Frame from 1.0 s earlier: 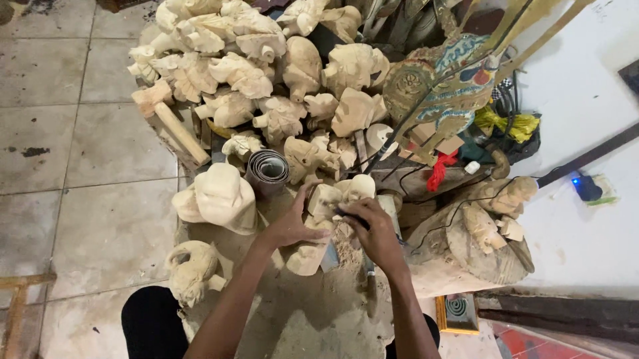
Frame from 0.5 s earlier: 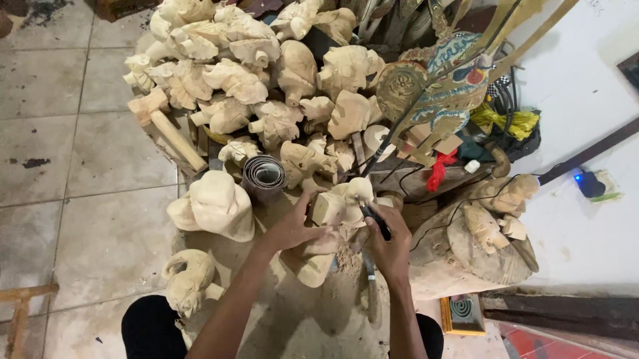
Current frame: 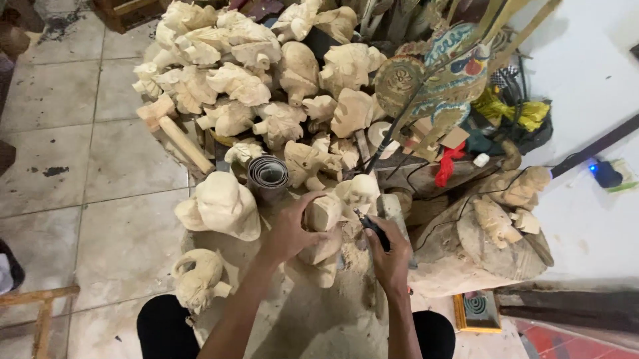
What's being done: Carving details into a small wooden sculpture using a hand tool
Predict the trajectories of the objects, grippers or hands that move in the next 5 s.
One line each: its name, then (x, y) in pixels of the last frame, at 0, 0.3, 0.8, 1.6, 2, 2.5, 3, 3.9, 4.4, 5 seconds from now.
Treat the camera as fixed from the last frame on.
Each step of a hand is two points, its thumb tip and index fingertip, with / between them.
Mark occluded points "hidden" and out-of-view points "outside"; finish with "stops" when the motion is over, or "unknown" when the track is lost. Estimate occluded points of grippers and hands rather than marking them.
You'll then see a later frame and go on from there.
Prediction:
black-handled carving knife: (373, 228) (367, 235) (356, 228) (352, 218) (351, 224) (348, 227) (350, 227) (348, 231) (346, 235) (347, 228)
left hand: (334, 237)/(324, 191) (333, 234)/(321, 188) (332, 227)/(315, 185) (330, 223)/(311, 183) (329, 225)/(311, 185) (329, 224)/(310, 185) (331, 227)/(313, 184) (336, 238)/(314, 186) stops
right hand: (371, 227)/(370, 213) (362, 237)/(363, 222) (347, 227)/(346, 218) (345, 222)/(346, 216) (340, 227)/(342, 219) (340, 227)/(339, 220) (340, 229)/(341, 223) (339, 233)/(337, 223) (337, 234)/(336, 224) (341, 231)/(339, 221)

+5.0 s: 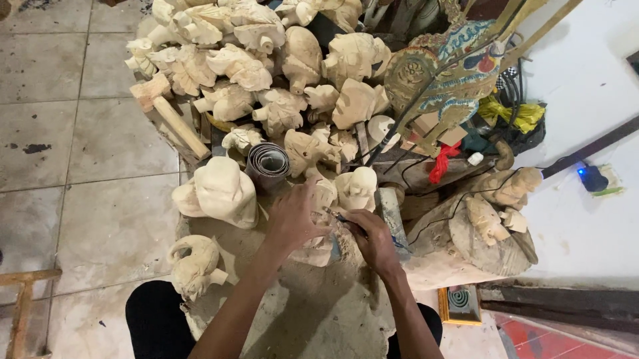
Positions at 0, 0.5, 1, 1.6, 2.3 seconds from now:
black-handled carving knife: (347, 221) (349, 219) (353, 215) stops
right hand: (342, 223)/(340, 214) (342, 223)/(341, 216) (347, 213)/(346, 210) (347, 213)/(344, 208) (346, 211)/(348, 199)

